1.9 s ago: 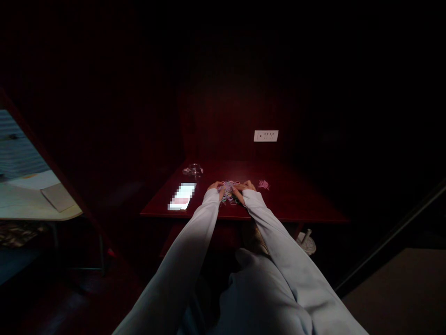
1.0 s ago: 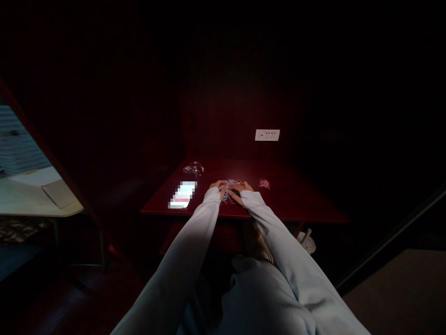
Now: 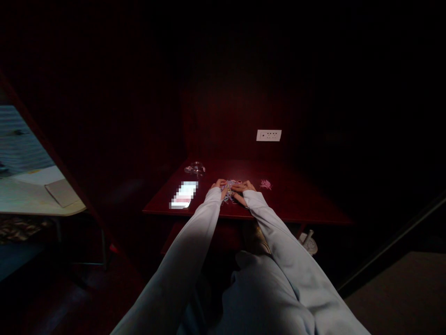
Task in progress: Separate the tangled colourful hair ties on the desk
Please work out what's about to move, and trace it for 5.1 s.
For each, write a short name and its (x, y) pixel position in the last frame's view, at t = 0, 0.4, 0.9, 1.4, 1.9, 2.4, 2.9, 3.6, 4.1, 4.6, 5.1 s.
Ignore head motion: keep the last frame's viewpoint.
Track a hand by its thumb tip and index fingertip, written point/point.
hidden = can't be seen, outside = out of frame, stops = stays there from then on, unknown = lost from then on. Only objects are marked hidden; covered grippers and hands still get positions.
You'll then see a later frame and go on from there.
right hand: (231, 192)/(228, 189) (231, 192)/(228, 187) (233, 191)/(229, 184) (236, 188)/(232, 183) (236, 187)/(234, 188) (239, 185)/(236, 188) (239, 185)/(237, 189) (231, 192)/(227, 188) (235, 189)/(230, 186) (253, 184)/(252, 183) (258, 184)/(260, 179)

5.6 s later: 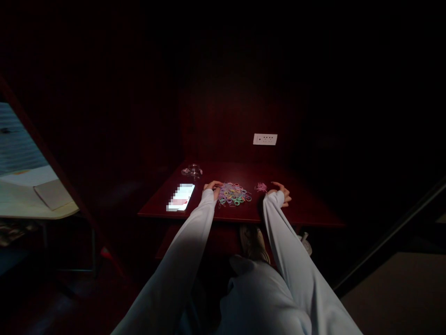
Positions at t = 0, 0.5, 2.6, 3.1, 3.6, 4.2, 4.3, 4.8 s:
tangled pile of colourful hair ties: (233, 195) (233, 195) (233, 195) (233, 195) (229, 194) stops
left hand: (217, 189)/(222, 186) (219, 190)/(222, 187) (216, 188)/(219, 186) (211, 182)/(218, 183) unknown
right hand: (275, 190)/(271, 183) (258, 191)/(253, 189) (254, 185)/(252, 187) (246, 188)/(244, 189) (243, 187)/(239, 187) (225, 192)/(220, 195) (227, 190)/(223, 193) (230, 188)/(226, 192)

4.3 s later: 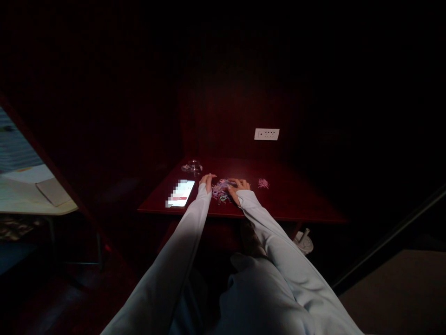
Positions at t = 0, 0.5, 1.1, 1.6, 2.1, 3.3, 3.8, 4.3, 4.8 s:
tangled pile of colourful hair ties: (223, 190) (226, 191) (227, 190) (227, 191) (229, 190) stops
left hand: (207, 175)/(215, 176) (209, 182)/(210, 185) (212, 184)/(211, 187) (218, 183)/(220, 185) (226, 186)/(229, 186) (217, 179)/(220, 181) (213, 180)/(217, 188) (215, 178)/(219, 183) (207, 175)/(215, 181)
right hand: (227, 186)/(223, 189) (230, 184)/(226, 188) (233, 182)/(227, 187) (231, 182)/(229, 187) (230, 183)/(228, 188) (248, 176)/(245, 185) (274, 179)/(271, 183) stops

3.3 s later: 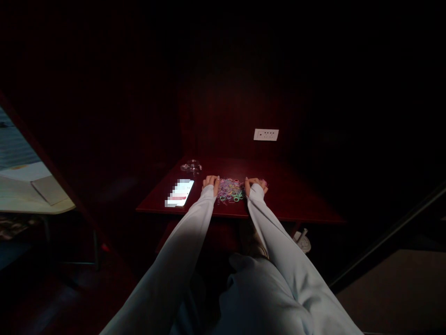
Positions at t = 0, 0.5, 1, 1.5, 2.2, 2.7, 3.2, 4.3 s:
tangled pile of colourful hair ties: (231, 190) (231, 190) (231, 190) (231, 190) (222, 191) (223, 191) (225, 190) (227, 191)
left hand: (216, 179)/(219, 181) (212, 180)/(217, 188) (214, 178)/(219, 183) (207, 175)/(215, 180) (206, 174)/(210, 183) (206, 176)/(212, 183) (207, 186)/(211, 184) (215, 185)/(216, 186)
right hand: (247, 176)/(244, 185) (273, 179)/(270, 184) (273, 177)/(266, 182) (270, 177)/(268, 182) (224, 185)/(219, 187) (230, 180)/(225, 189) (238, 177)/(231, 188) (237, 177)/(228, 187)

